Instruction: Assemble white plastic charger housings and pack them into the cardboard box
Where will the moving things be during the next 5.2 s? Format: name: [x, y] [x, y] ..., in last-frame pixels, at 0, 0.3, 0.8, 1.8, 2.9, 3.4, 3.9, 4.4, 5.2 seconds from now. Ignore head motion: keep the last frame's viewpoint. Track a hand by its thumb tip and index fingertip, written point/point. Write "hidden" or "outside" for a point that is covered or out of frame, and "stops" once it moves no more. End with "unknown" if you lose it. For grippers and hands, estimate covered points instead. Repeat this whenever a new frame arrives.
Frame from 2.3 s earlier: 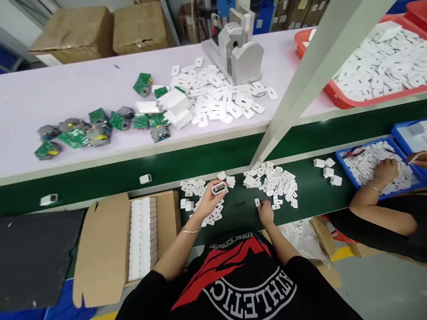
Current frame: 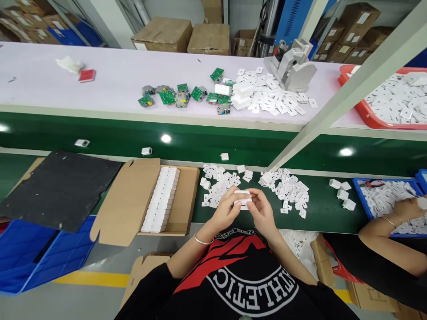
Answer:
white charger housing: [243, 198] [233, 201] [220, 201] [164, 233] [167, 229] stops
white charger housing: [241, 169] [241, 169] [241, 169] [241, 169] [241, 169] [239, 166] [233, 171] [237, 191] [241, 197]
white slotted end cap: [244, 205] [235, 205] hidden hidden hidden hidden hidden hidden hidden
white slotted end cap: hidden hidden hidden hidden [270, 211] [275, 212] [266, 195] [250, 191] [245, 197]
left hand: [241, 202]/[251, 197] [229, 200]/[241, 194] [209, 198]/[221, 185] [171, 225]/[167, 222] [224, 181]/[224, 176] [238, 171]/[238, 164] [240, 175]/[233, 166] [247, 195]/[241, 189] [237, 195]/[243, 193]
right hand: [247, 200]/[246, 192] [238, 198]/[237, 192] [226, 207]/[224, 190] [254, 203]/[254, 203] [269, 213]/[270, 208] [275, 215]/[274, 212] [267, 192]/[265, 196] [255, 191]/[252, 188] [243, 197]/[246, 189]

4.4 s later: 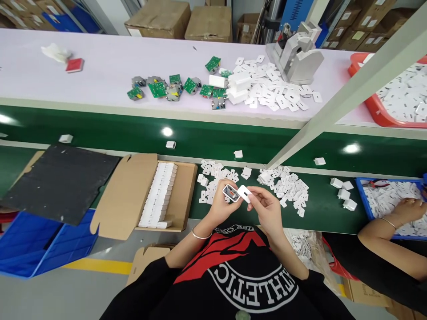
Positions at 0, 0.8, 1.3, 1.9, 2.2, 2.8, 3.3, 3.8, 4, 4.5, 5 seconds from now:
white charger housing: [231, 193] [234, 199] [238, 193] [236, 193] [233, 195] [224, 194] [174, 203] [168, 217] [168, 218] stops
white charger housing: hidden hidden hidden hidden hidden hidden hidden hidden hidden [245, 170] [241, 178]
white slotted end cap: [244, 193] [238, 199] [236, 201] [233, 199] [231, 202] hidden hidden hidden hidden hidden hidden
left hand: [242, 196]/[236, 190] [230, 197]/[237, 195] [230, 198]/[241, 182] [225, 192]/[239, 188] [225, 196]/[237, 192] [220, 197]/[222, 182] [178, 203]/[173, 200] [168, 217]/[166, 213] [175, 205]/[172, 205] [243, 180]/[249, 171] [247, 181]/[249, 176]
right hand: [249, 194]/[246, 189] [237, 198]/[241, 190] [238, 198]/[240, 188] [232, 199]/[236, 188] [232, 198]/[233, 192] [224, 202]/[224, 190] [225, 204]/[226, 191] [267, 205]/[272, 199] [276, 207]/[285, 201] [272, 215]/[270, 210] [273, 210]/[274, 210]

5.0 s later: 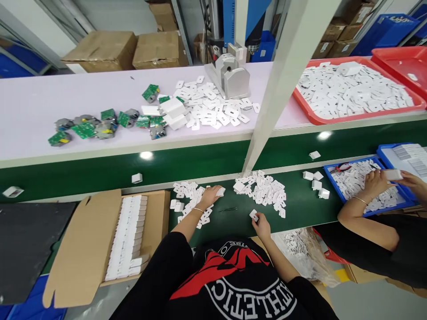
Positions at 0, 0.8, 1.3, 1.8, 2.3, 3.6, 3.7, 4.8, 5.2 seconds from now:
white charger housing: [215, 192] [193, 215] [193, 217] [186, 224] [185, 228] [159, 218] [150, 225] [135, 255] [135, 255]
white slotted end cap: [254, 215] [204, 217] [201, 214] [194, 220] [195, 228] hidden hidden hidden hidden
left hand: [222, 194]/[223, 188] [192, 207]/[203, 201] [194, 213]/[205, 202] [187, 223]/[201, 212] [186, 227]/[202, 215] [169, 219]/[162, 213] [160, 224]/[152, 220] [186, 206]/[187, 201] [223, 192]/[223, 187]
right hand: [253, 217]/[255, 216] [207, 211]/[207, 209] [197, 212]/[204, 204] [195, 216]/[195, 210] [198, 220]/[198, 211] [201, 221]/[199, 206] [209, 218]/[209, 205] [252, 209]/[255, 214] [254, 212]/[255, 216]

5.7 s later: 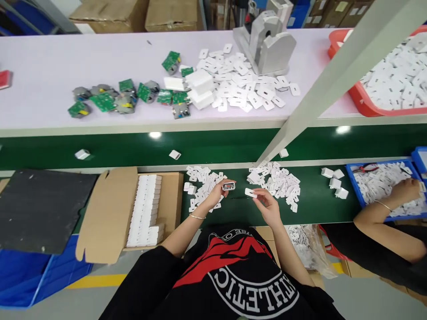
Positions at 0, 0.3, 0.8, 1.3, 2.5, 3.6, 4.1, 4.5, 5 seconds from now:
white charger housing: [228, 187] [227, 200] [228, 208] [226, 215] [224, 204] [215, 217] [207, 204] [196, 208] [157, 219]
white slotted end cap: [251, 193] [229, 202] [227, 215] [226, 224] [222, 213] hidden hidden hidden hidden
left hand: [224, 180]/[235, 183] [221, 191]/[234, 193] [225, 208]/[236, 199] [228, 218]/[236, 200] [220, 205]/[224, 199] [209, 226]/[216, 204] [204, 209]/[208, 198] [189, 207]/[196, 201] [160, 218]/[159, 215]
right hand: [254, 198]/[252, 195] [238, 203]/[231, 193] [240, 204]/[233, 196] [232, 211]/[230, 201] [225, 206]/[227, 198] [216, 225]/[219, 201] [211, 207]/[211, 195] [200, 207]/[200, 198] [243, 202]/[242, 201]

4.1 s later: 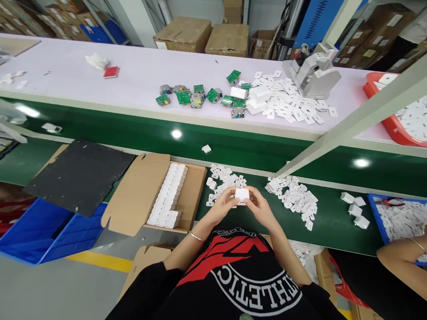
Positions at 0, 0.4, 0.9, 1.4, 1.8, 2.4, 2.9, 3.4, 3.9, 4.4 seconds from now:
white charger housing: [242, 195] [225, 200] [179, 207] [181, 204] [177, 210] stops
white charger housing: hidden hidden hidden hidden hidden [273, 190] [266, 193] [250, 195] [253, 195] [261, 207]
black tweezers: hidden hidden [254, 204] [254, 204] [254, 204] hidden hidden [256, 202] [308, 206] [315, 247]
left hand: [240, 198]/[240, 191] [220, 197]/[223, 195] [182, 206]/[181, 203] [190, 199]/[187, 196] [260, 194]/[261, 185] [275, 190]/[274, 187] [264, 187]/[269, 191] [254, 199]/[253, 192] [256, 197]/[262, 187] [260, 206]/[271, 195]
right hand: [244, 199]/[242, 190] [229, 199]/[227, 193] [261, 207]/[259, 207] [285, 221]/[297, 215] [283, 219]/[289, 210] [287, 214]/[286, 207] [280, 211]/[279, 208] [254, 197]/[256, 196] [306, 202]/[302, 198] [287, 228]/[293, 224]

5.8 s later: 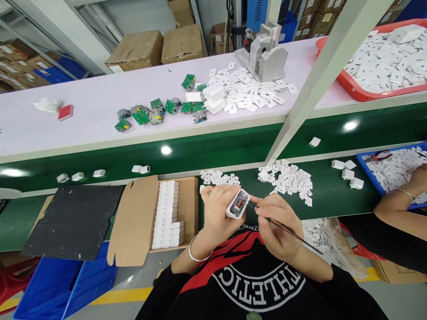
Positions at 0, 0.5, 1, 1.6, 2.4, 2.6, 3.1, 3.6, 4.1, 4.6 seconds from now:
white slotted end cap: hidden hidden hidden hidden [273, 198] [262, 193] [246, 202] stops
black tweezers: [287, 229] [282, 235] [281, 215] [260, 198] [254, 196] [254, 196] hidden hidden hidden hidden
left hand: [238, 203]/[242, 190] [239, 201]/[242, 187] [242, 200]/[246, 188] [238, 200]/[238, 193] [233, 193]/[241, 200] [233, 193]/[241, 201] [242, 198]/[245, 203] [240, 199]/[244, 201] [241, 203]/[247, 194] [240, 202]/[250, 195]
right hand: [259, 216]/[254, 215] [259, 213]/[251, 215] [258, 207]/[253, 209] [262, 194]/[257, 192] [272, 198]/[271, 198] [260, 196]/[261, 195] [244, 204]/[237, 197] [244, 204]/[239, 195] [248, 198]/[243, 192] [247, 200]/[245, 193]

